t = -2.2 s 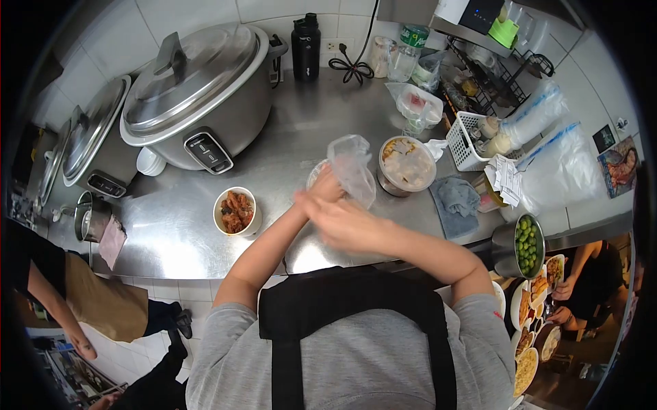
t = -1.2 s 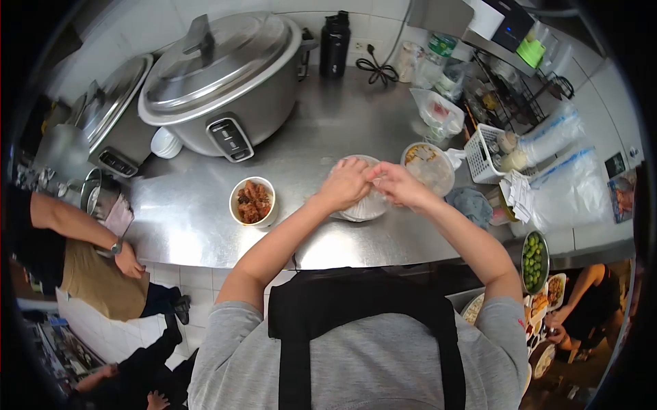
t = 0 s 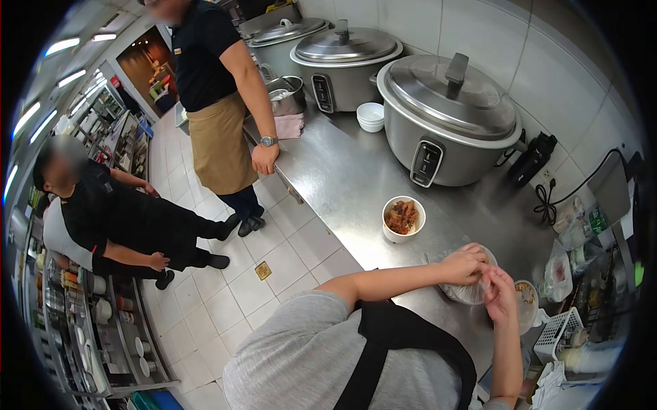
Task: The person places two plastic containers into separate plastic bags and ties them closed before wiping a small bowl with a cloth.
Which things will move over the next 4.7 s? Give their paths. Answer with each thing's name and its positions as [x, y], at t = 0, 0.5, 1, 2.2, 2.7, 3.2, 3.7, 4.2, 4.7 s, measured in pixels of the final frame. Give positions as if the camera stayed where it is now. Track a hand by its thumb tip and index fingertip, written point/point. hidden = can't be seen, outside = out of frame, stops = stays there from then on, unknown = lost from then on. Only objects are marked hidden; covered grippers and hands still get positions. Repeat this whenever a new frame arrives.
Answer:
clear plastic bag: [471, 276] [480, 277] [478, 276] [467, 261] stops
left hand: [479, 275]/[483, 268] [477, 274]/[482, 269] [478, 277]/[481, 274] [472, 251]/[471, 249] [471, 274]/[469, 259] [471, 270]/[469, 260] [471, 260]/[471, 257] stops
right hand: [492, 274]/[486, 264] [493, 286]/[495, 279] [497, 268]/[497, 272] [476, 264]/[477, 266] [475, 266]/[479, 269] [474, 269]/[479, 263] [471, 270]/[477, 267] [472, 266]/[477, 266] [474, 267]/[476, 261]

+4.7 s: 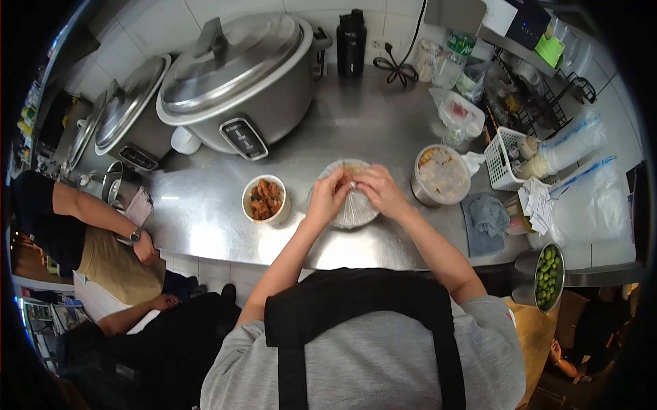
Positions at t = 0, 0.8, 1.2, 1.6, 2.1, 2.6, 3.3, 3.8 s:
round lidded plastic container of pale food: [349, 195] [349, 195] [349, 195] [349, 195] [349, 195] [375, 148] [381, 128] [376, 128]
clear plastic bag: [349, 192] [348, 197] [358, 197] [356, 193] [354, 191] [366, 147] [377, 126] [373, 129]
left hand: [349, 181]/[347, 177] [347, 186]/[346, 182] [348, 190]/[345, 184] [347, 192]/[343, 185] [354, 184]/[351, 181] [379, 137]/[372, 136] [382, 125]/[374, 109] [381, 169]/[380, 160]
right hand: [360, 184]/[357, 178] [357, 183]/[356, 179] [351, 181]/[353, 184] [355, 178]/[363, 184] [354, 173]/[354, 178] [443, 170]/[441, 165] [570, 200]/[581, 196] [634, 198]/[636, 203]

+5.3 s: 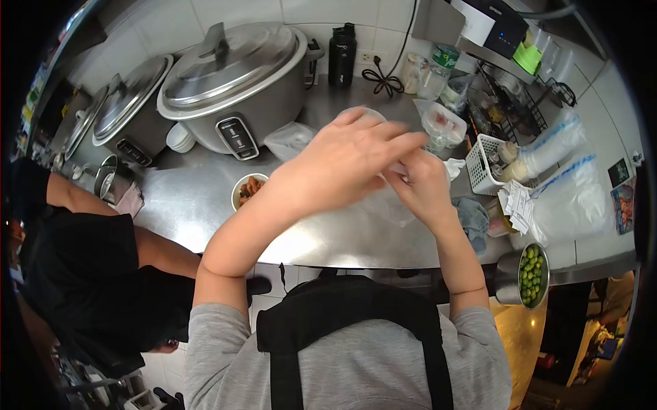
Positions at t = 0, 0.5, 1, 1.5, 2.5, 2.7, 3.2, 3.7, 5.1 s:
clear plastic bag with blue edge: [388, 190] [360, 210] [362, 225] [361, 227] [334, 225] [340, 230] [349, 224] [360, 211] [365, 216]
left hand: [379, 163]/[414, 128] [331, 227]/[329, 223] [320, 228]/[330, 211] [325, 217]/[333, 210] [342, 243]/[342, 227] [337, 248]/[342, 222] [336, 234]/[347, 205] [354, 216]/[359, 198] [348, 224]/[349, 205]
right hand: [387, 165]/[395, 155] [395, 186]/[394, 179] [395, 218]/[391, 200] [389, 234]/[392, 221] [345, 224]/[337, 220] [357, 231]/[351, 214] [370, 228]/[362, 212] [377, 216]/[372, 208] [378, 222]/[374, 209]

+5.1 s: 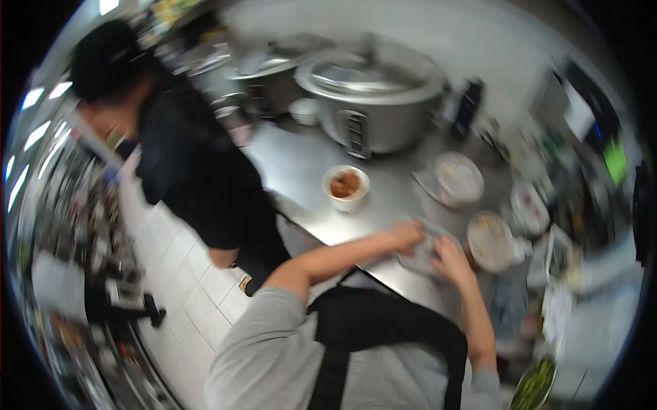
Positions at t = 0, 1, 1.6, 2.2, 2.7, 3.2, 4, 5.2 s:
round lidded plastic container with brown sauce: [492, 242] [497, 227] [430, 248] [430, 246] [436, 232] stops
clear plastic bag with blue edge: [427, 249] [443, 237] [434, 244] [426, 249] [438, 227] [446, 225] [433, 211] [450, 203]
left hand: [409, 251]/[419, 236] [470, 231]/[491, 199] [403, 254]/[422, 224] [410, 220]/[409, 225] [436, 180]/[432, 179] [431, 194]/[435, 194] [448, 164]/[457, 167] [408, 165]/[415, 150]
right hand: [434, 260]/[437, 248] [490, 252]/[532, 224] [425, 274]/[467, 241] [465, 250]/[461, 255] [488, 223]/[486, 228] [492, 227]/[492, 227] [436, 206]/[434, 201] [515, 210]/[520, 207]

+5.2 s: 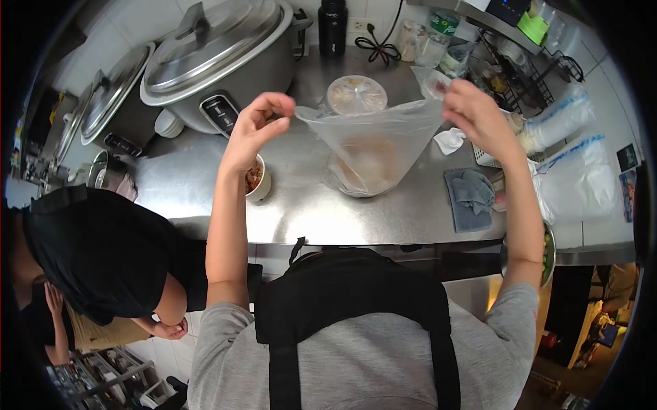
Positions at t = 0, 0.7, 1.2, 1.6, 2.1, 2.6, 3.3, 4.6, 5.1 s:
clear plastic bag with blue edge: [368, 143] [370, 158] [355, 167] [362, 154] [361, 161] [365, 151] [372, 151] [354, 165] [357, 167]
left hand: [296, 126]/[295, 103] [373, 149]/[371, 132] [372, 168]/[364, 137] [371, 168]/[364, 142] [380, 157]/[373, 141] [377, 159]/[366, 132] [367, 151]/[366, 142] [361, 162]/[358, 151] [360, 162]/[360, 155]
right hand: [448, 116]/[453, 110] [364, 154]/[366, 139] [355, 165]/[354, 148] [367, 145]/[366, 125] [378, 143]/[380, 140] [363, 121]/[359, 114] [368, 152]/[371, 131] [378, 159]/[369, 134] [378, 162]/[373, 138]

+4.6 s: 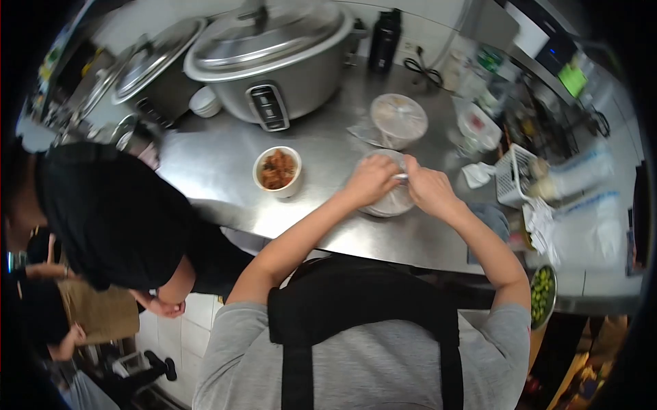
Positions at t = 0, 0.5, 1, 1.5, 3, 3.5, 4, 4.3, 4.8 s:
left hand: [396, 181]/[395, 169] [395, 180]/[396, 173] [403, 187]/[405, 184] [397, 179]/[397, 177] [399, 176]/[393, 170] stops
right hand: [413, 181]/[410, 155] [414, 184]/[413, 159] [415, 169]/[420, 175] [428, 158]/[428, 154] [403, 173]/[402, 165] [399, 182]/[403, 174] [404, 171]/[402, 169] [407, 167]/[406, 166] [400, 167]/[402, 172]

